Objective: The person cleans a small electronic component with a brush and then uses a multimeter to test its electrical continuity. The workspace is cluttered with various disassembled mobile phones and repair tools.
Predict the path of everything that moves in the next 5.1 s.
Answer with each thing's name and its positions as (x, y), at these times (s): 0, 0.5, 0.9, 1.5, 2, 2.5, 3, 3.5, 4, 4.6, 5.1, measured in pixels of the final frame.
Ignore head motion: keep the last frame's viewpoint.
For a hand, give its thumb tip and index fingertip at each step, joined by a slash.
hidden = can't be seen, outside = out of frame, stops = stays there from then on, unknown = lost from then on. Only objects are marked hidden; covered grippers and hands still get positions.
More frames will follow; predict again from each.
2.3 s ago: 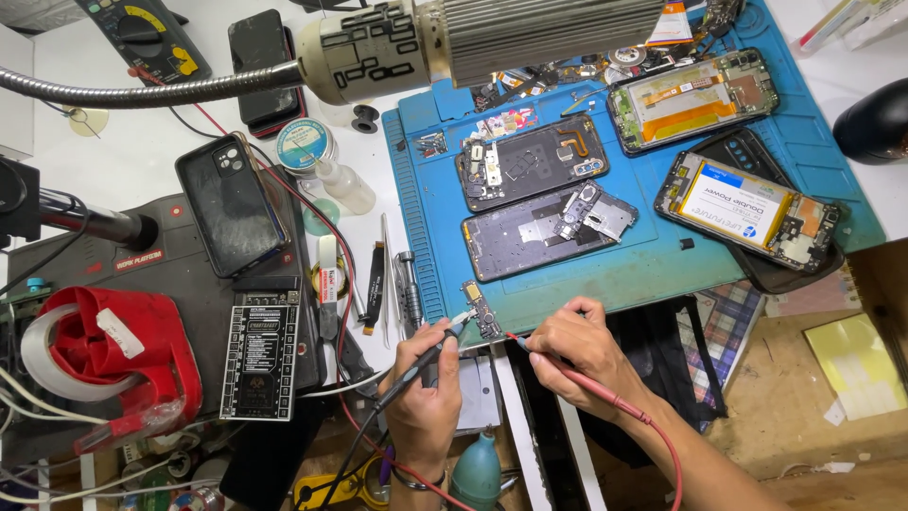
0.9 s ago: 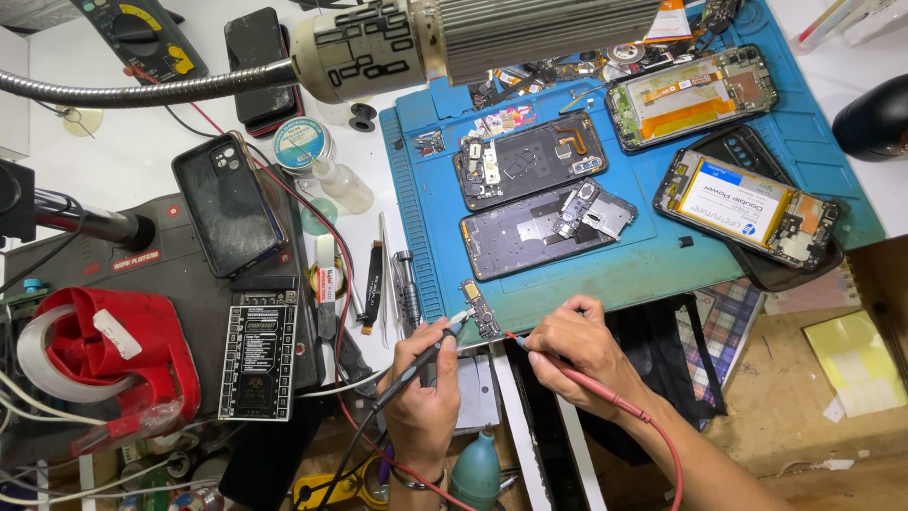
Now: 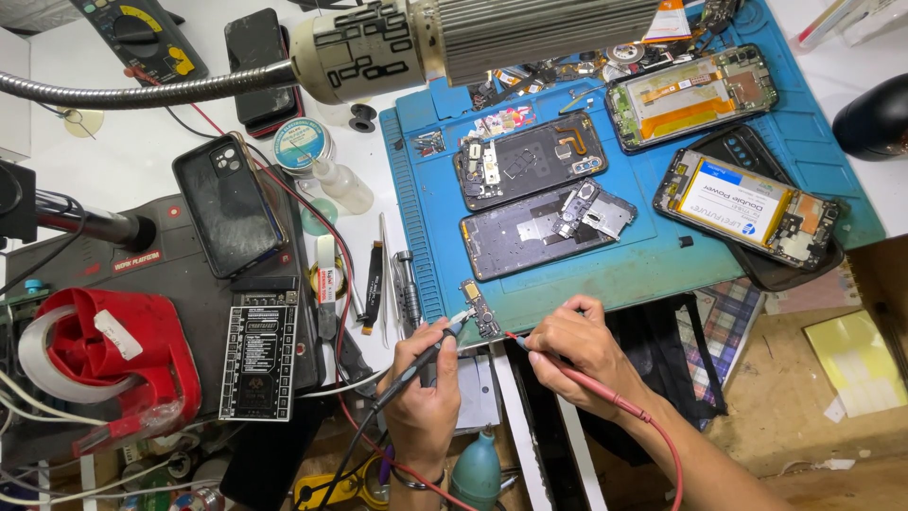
right hand: (532, 353)/(531, 360) (532, 352)/(532, 361) (532, 353)/(533, 361) (532, 353)/(532, 361) (532, 353)/(531, 360) (532, 354)/(531, 359) (527, 350)/(525, 350) (525, 350)/(525, 353) (525, 348)/(527, 355) (525, 349)/(527, 355) (539, 343)/(539, 339)

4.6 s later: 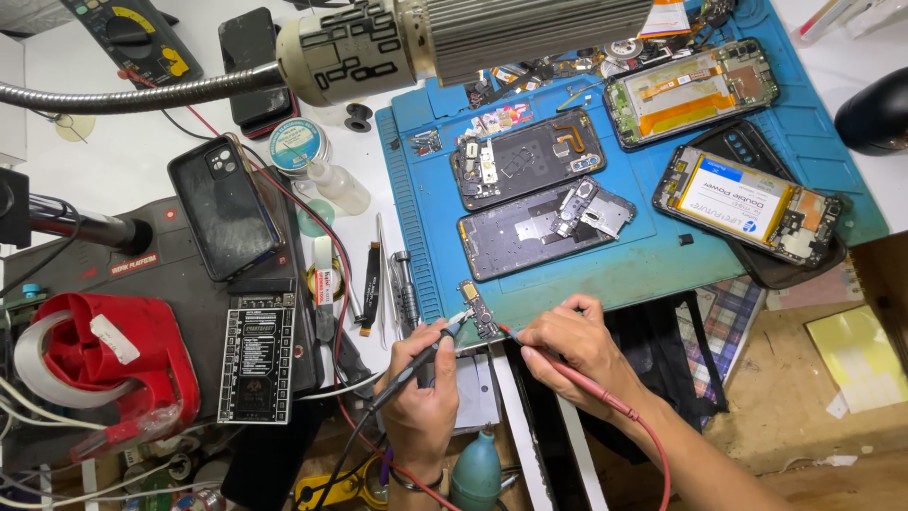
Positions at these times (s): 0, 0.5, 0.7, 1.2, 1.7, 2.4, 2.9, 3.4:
red multimeter probe: (570, 373) (575, 371) (593, 385) (633, 403) (552, 392) (457, 477) (362, 470) hidden
black multimeter probe: (413, 365) (415, 368) (409, 378) (426, 396) (443, 428) (388, 445) (355, 455) hidden
left hand: (449, 345)/(437, 337) (449, 344)/(439, 335) (436, 359)/(428, 344) (437, 373)/(447, 358) (453, 390)/(465, 381) (482, 438)/(480, 448) (276, 458)/(315, 447) (461, 506)/(452, 453)
right hand: (524, 349)/(525, 356) (538, 344)/(538, 339) (556, 344)/(547, 335) (591, 350)/(573, 373) (553, 360)/(528, 342) (519, 455)/(471, 386) (562, 329)/(572, 340) (546, 332)/(553, 343)

